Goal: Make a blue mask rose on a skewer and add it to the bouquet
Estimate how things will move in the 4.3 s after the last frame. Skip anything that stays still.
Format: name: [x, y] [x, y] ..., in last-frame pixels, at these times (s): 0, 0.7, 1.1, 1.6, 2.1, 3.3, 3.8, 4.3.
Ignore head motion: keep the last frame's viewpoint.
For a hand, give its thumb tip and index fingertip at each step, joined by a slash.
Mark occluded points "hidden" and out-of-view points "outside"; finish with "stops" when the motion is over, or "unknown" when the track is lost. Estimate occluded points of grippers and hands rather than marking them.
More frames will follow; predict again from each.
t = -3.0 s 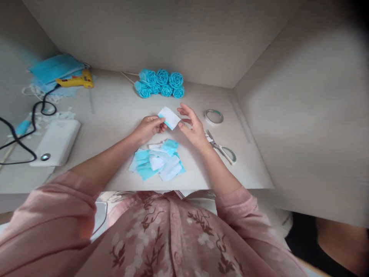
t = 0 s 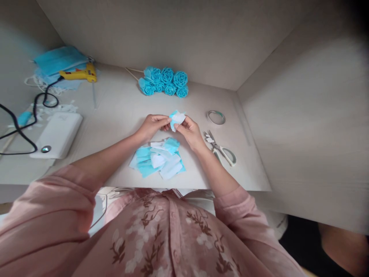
small blue and white mask fabric piece: [176, 120] [172, 126] [171, 127] [172, 126] [176, 124] [170, 117] stops

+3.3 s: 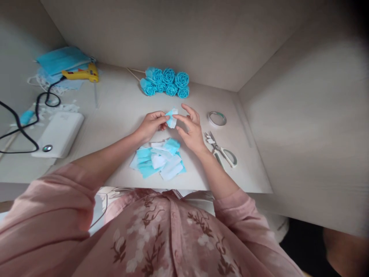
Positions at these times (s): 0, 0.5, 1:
right hand: [176, 125]/[171, 117] [174, 124]/[174, 125] [175, 126]/[175, 117]

